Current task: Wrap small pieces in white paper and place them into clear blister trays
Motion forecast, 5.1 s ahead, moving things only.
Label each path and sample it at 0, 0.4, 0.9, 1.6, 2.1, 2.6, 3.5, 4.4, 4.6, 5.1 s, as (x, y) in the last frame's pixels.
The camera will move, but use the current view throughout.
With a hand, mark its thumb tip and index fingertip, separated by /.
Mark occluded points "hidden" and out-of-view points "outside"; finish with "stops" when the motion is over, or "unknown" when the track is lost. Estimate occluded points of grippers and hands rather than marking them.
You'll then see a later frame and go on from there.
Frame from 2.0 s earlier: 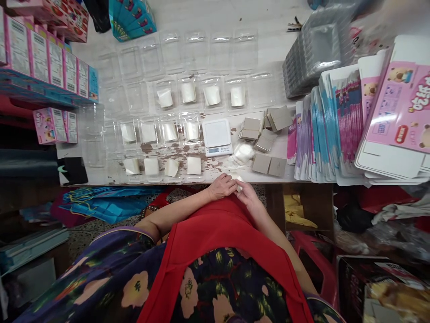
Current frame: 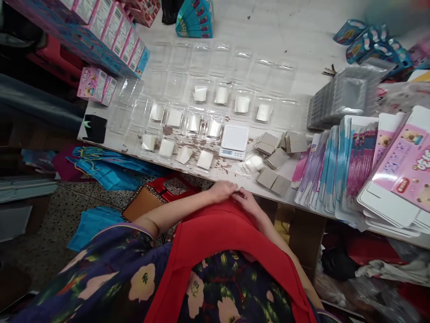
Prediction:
small stack of white paper squares: (230, 167) (227, 160) (236, 139) stops
thin translucent white sheets: hidden hidden hidden hidden (248, 171) (260, 185) (248, 179) (243, 181) (244, 182) (242, 184)
left hand: (229, 187)/(232, 188) (227, 151)/(227, 153) (237, 135)/(239, 135) (251, 163)/(254, 162) (251, 181)/(249, 180) (247, 154)/(249, 156) (245, 181)/(252, 169) (240, 170)/(244, 163) (245, 177)/(248, 169) (241, 178)/(238, 179)
right hand: (235, 196)/(236, 193) (244, 187)/(245, 184) (248, 197)/(249, 196) (245, 184)/(245, 183) (255, 176)/(256, 173) (256, 183)/(259, 181) (246, 177)/(245, 178) (245, 177)/(245, 179) (243, 175)/(242, 177) (246, 177)/(241, 178)

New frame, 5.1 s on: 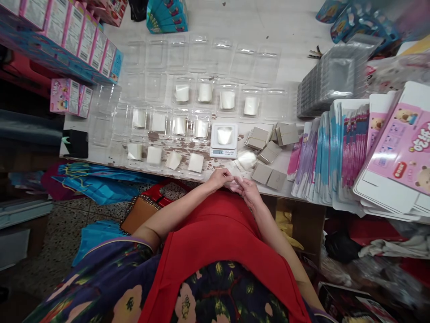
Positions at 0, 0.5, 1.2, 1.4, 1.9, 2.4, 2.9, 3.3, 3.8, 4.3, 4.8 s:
thin translucent white sheets: (236, 184) (247, 188) (248, 188) (246, 184) (243, 173) (242, 173) (238, 171) (247, 171) (243, 168) (237, 172) (240, 167)
left hand: (234, 178)/(231, 178) (244, 166)/(245, 162) (243, 159)/(241, 156) (243, 163)/(239, 158) (239, 171)/(236, 167) (236, 172)/(237, 171) (234, 162)/(232, 160) (247, 164)/(243, 164) (239, 164)/(237, 160) (239, 167)/(237, 166) (238, 164)/(239, 160)
right hand: (239, 176)/(234, 177) (249, 183)/(249, 185) (250, 183)/(251, 184) (250, 180)/(250, 179) (248, 171)/(246, 171) (248, 169)/(245, 169) (244, 170)/(246, 169) (241, 171)/(242, 168) (243, 165)/(243, 163) (245, 164)/(243, 166) (241, 163)/(242, 162)

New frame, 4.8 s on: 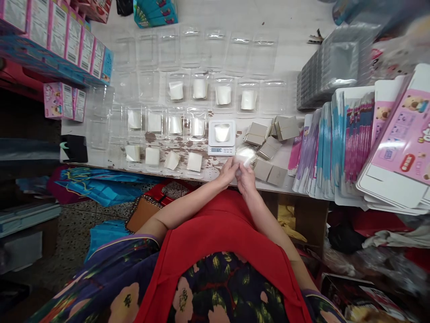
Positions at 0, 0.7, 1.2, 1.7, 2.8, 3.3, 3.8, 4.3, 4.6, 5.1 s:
thin translucent white sheets: (239, 165) (222, 133) (224, 131) (222, 133) (222, 133) (222, 133) hidden hidden hidden hidden
thin white paper sheet: hidden hidden hidden (231, 166) (224, 166) (225, 169) (221, 133) stops
left hand: (237, 162)/(237, 158) (222, 137)/(223, 138) (223, 135)/(223, 130) (224, 165)/(222, 160) (216, 165)/(213, 164) (225, 166)/(222, 167) (218, 142)/(218, 145) (224, 131)/(226, 124) (241, 154)/(240, 152) (246, 157)/(242, 151)
right hand: (239, 161)/(240, 160) (227, 157)/(228, 156) (236, 178)/(238, 178) (237, 175)/(238, 175) (231, 167)/(228, 172) (226, 168)/(228, 169) (226, 169)/(227, 171) (233, 176)/(234, 177) (240, 171)/(243, 167) (242, 166)/(246, 160)

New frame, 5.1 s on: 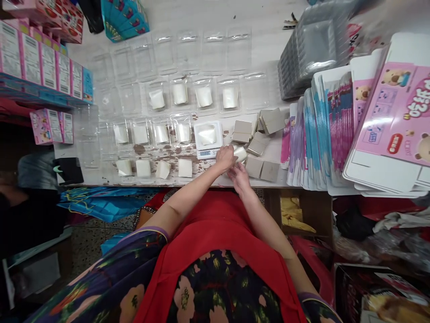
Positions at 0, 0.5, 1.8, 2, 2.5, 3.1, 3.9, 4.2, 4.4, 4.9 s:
thick stack of white paper squares: (240, 155) (240, 155) (240, 169) (238, 176) (231, 182) (227, 177) (221, 171) (220, 172) (220, 170) (222, 168)
left hand: (236, 157)/(232, 151) (240, 155)/(235, 151) (240, 181)/(240, 179) (239, 195)/(242, 172) (234, 194)/(244, 165) (230, 187)/(232, 161) (220, 174)/(217, 168) (220, 169)/(221, 166) (214, 163)/(216, 158) (214, 164)/(213, 166)
right hand: (232, 166)/(237, 159) (232, 166)/(234, 161) (248, 162)/(242, 154) (245, 164)/(235, 159) (235, 173)/(226, 164) (235, 172)/(227, 160) (224, 164)/(218, 155) (221, 164)/(217, 155) (217, 169)/(216, 157) (215, 171)/(216, 160)

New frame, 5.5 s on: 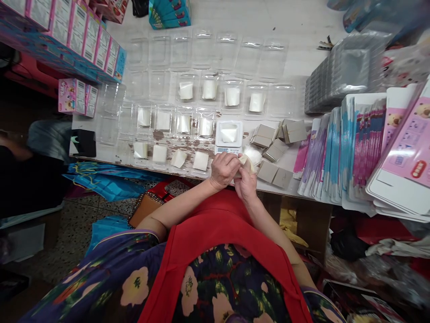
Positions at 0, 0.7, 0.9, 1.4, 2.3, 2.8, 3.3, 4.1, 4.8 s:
thick stack of white paper squares: (245, 164) (257, 166) (269, 175) (260, 175) (252, 175) (247, 174) (244, 170) (251, 170) (251, 170)
left hand: (241, 163)/(238, 164) (253, 168)/(249, 169) (261, 178)/(258, 177) (250, 168)/(256, 171) (226, 129)/(227, 127) (236, 160)/(236, 159) (238, 165)/(238, 167) (243, 168)/(242, 170) (228, 152)/(229, 154)
right hand: (238, 166)/(240, 157) (250, 169)/(253, 160) (260, 177)/(263, 166) (259, 173)/(259, 164) (251, 169)/(251, 168) (246, 169)/(245, 167) (241, 166)/(242, 160) (251, 167)/(250, 161) (240, 170)/(243, 166)

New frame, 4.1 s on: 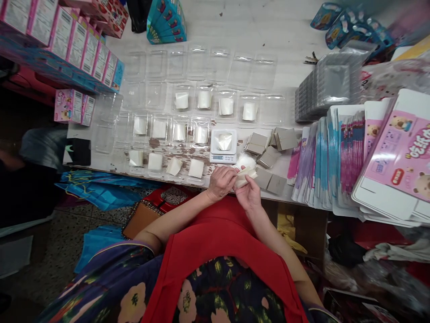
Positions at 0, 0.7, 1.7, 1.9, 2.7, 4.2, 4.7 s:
left hand: (236, 176)/(236, 178) (223, 160)/(223, 162) (222, 185)/(224, 187) (227, 181)/(227, 179) (239, 180)/(237, 181) (243, 173)/(243, 170) (238, 172)/(235, 173)
right hand: (245, 175)/(244, 169) (234, 178)/(238, 174) (235, 183)/(236, 179) (232, 183)/(234, 180) (237, 181)/(236, 182) (237, 179)/(236, 175) (235, 181)/(233, 176)

